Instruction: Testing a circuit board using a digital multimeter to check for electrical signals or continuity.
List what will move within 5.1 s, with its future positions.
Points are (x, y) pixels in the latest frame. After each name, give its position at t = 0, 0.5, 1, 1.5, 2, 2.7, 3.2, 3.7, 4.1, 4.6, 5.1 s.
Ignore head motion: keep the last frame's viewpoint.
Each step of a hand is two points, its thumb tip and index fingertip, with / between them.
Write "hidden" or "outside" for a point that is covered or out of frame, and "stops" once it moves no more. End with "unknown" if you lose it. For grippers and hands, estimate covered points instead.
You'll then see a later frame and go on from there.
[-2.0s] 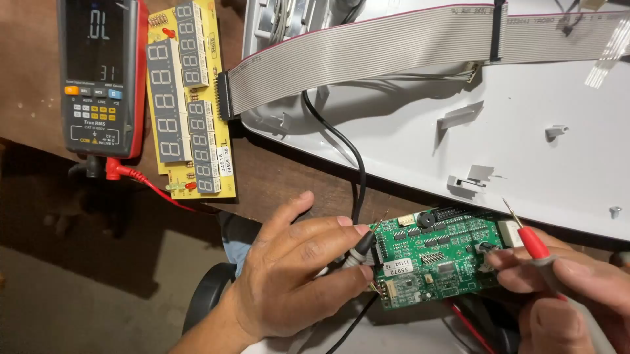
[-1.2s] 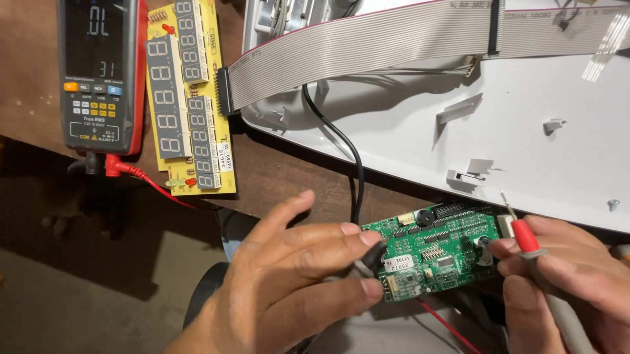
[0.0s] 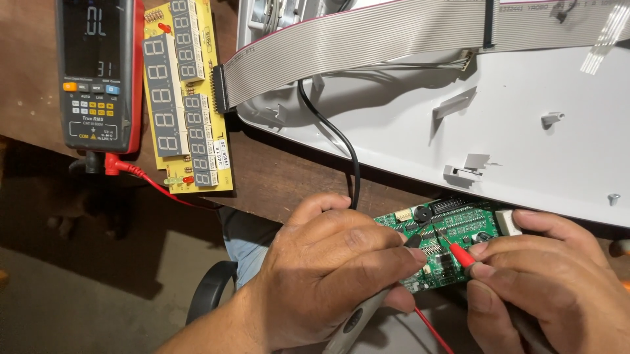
red and gray multimeter probe: (500, 296) (500, 294) (499, 293) (501, 295) (502, 294) (500, 294) (500, 275) (500, 260) (505, 296) stops
black and gray multimeter probe: (368, 304) (375, 300) (377, 298) (375, 301) (377, 300) (377, 299) (404, 303) (382, 306) (374, 300) stops
left hand: (424, 287)/(414, 258) (423, 284)/(420, 252) (426, 286)/(419, 249) (421, 286)/(420, 255) (423, 287)/(419, 254) (423, 284)/(419, 252) (419, 296)/(437, 255) (415, 277)/(431, 247) (424, 275)/(422, 256) (402, 263)/(423, 251) (426, 279)/(420, 256)
right hand: (476, 278)/(477, 274) (476, 278)/(473, 277) (472, 279)/(466, 283) (475, 276)/(468, 278) stops

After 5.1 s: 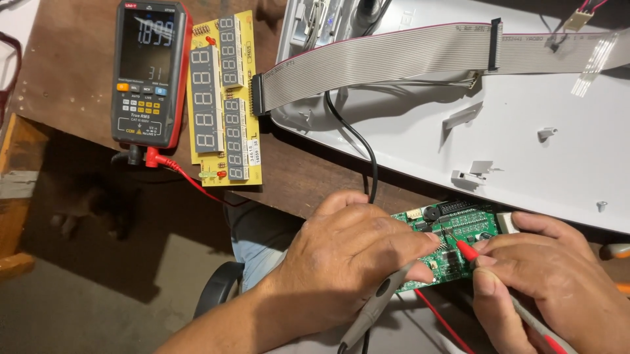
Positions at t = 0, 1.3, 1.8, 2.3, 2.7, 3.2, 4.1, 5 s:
green circuit board: (451, 243) (461, 236) (449, 215) (456, 242) (455, 239) (456, 238) (456, 235) (464, 243)
red and gray multimeter probe: (503, 292) hidden hidden (496, 263) (511, 293) (514, 287) (512, 285) (504, 276)
black and gray multimeter probe: (387, 284) hidden hidden (393, 290) (388, 288) (397, 281) (399, 278) (420, 277)
left hand: (434, 269)/(431, 244) (424, 284)/(447, 236) (407, 253)/(428, 226) (437, 266)/(442, 242) (439, 269)/(436, 243) (446, 262)/(441, 238) (445, 266)/(444, 235) (462, 263)/(455, 232)

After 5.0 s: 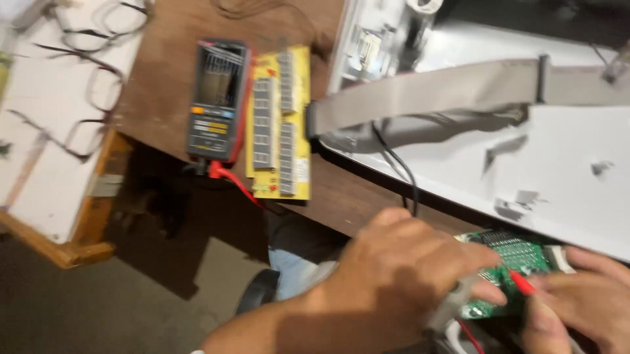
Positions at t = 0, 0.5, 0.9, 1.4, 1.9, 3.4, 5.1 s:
red and gray multimeter probe: (547, 313) (554, 319) (560, 324) (569, 332) (556, 333) (554, 329) hidden
black and gray multimeter probe: (453, 303) (437, 299) (423, 296) (405, 291) (410, 291) (416, 290) hidden
left hand: (498, 294)/(492, 262) (463, 266)/(495, 227) (472, 277)/(498, 235) (464, 292)/(467, 263) (467, 297)/(463, 261) (476, 293)/(465, 263) (450, 270)/(474, 242)

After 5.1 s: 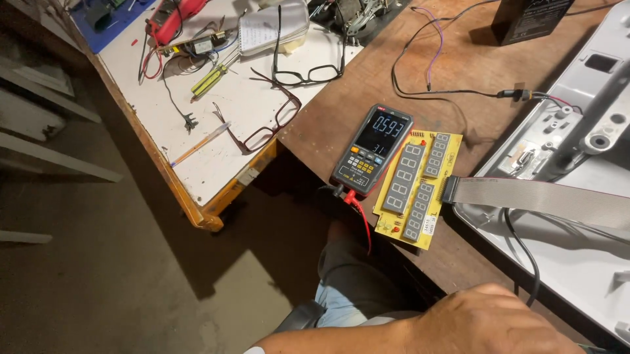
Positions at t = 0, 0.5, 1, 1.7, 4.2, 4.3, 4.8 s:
black and gray multimeter probe: hidden outside (509, 352) (505, 348) (515, 348) (512, 348) outside
left hand: outside/(570, 347) outside outside/(566, 353) outside/(556, 345) outside/(572, 347) outside/(571, 347) outside

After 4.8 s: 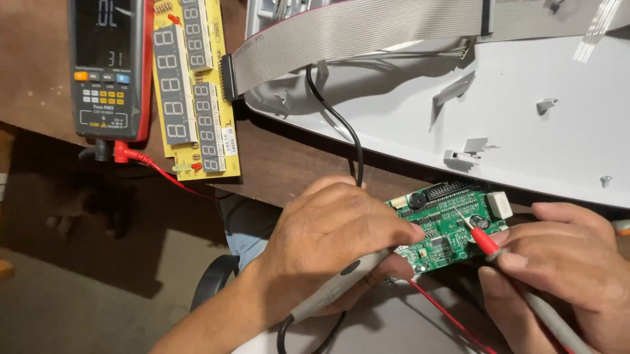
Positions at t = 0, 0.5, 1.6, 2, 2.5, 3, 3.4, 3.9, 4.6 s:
red and gray multimeter probe: (514, 280) (508, 286) (523, 274) (525, 273) (515, 259) (502, 273) (496, 285) stops
black and gray multimeter probe: (354, 270) (358, 269) (361, 276) (376, 280) (379, 275) (381, 264) (384, 283) (373, 282) (373, 279)
left hand: (416, 264)/(412, 236) (419, 267)/(417, 234) (405, 301)/(396, 280) (406, 308)/(404, 292) (388, 280)/(409, 282) (405, 276)/(413, 253) (424, 305)/(431, 259) (420, 283)/(418, 247) (421, 278)/(416, 247)
right hand: (487, 266)/(506, 264) (478, 266)/(496, 264) (498, 262)/(511, 247) (500, 259)/(522, 248) (498, 259)/(514, 226) (482, 268)/(501, 246) (471, 268)/(488, 254) (465, 270)/(481, 255) (467, 272)/(484, 255)

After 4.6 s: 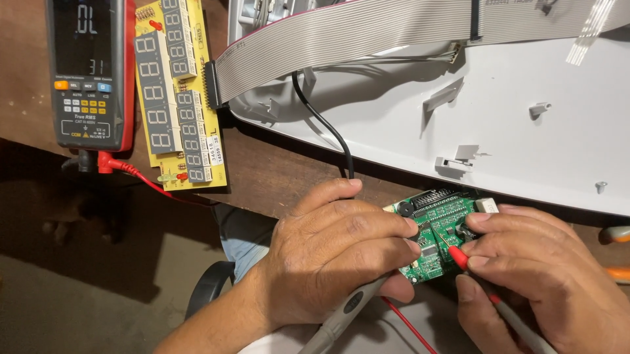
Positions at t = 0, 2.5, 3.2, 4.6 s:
red and gray multimeter probe: (489, 293) (493, 261) (493, 297) (493, 295)
black and gray multimeter probe: (364, 290) (374, 292) (351, 291) (352, 290)
right hand: (462, 278)/(479, 261) (477, 257)/(488, 242) (463, 279)/(476, 263) (461, 278)/(473, 262)

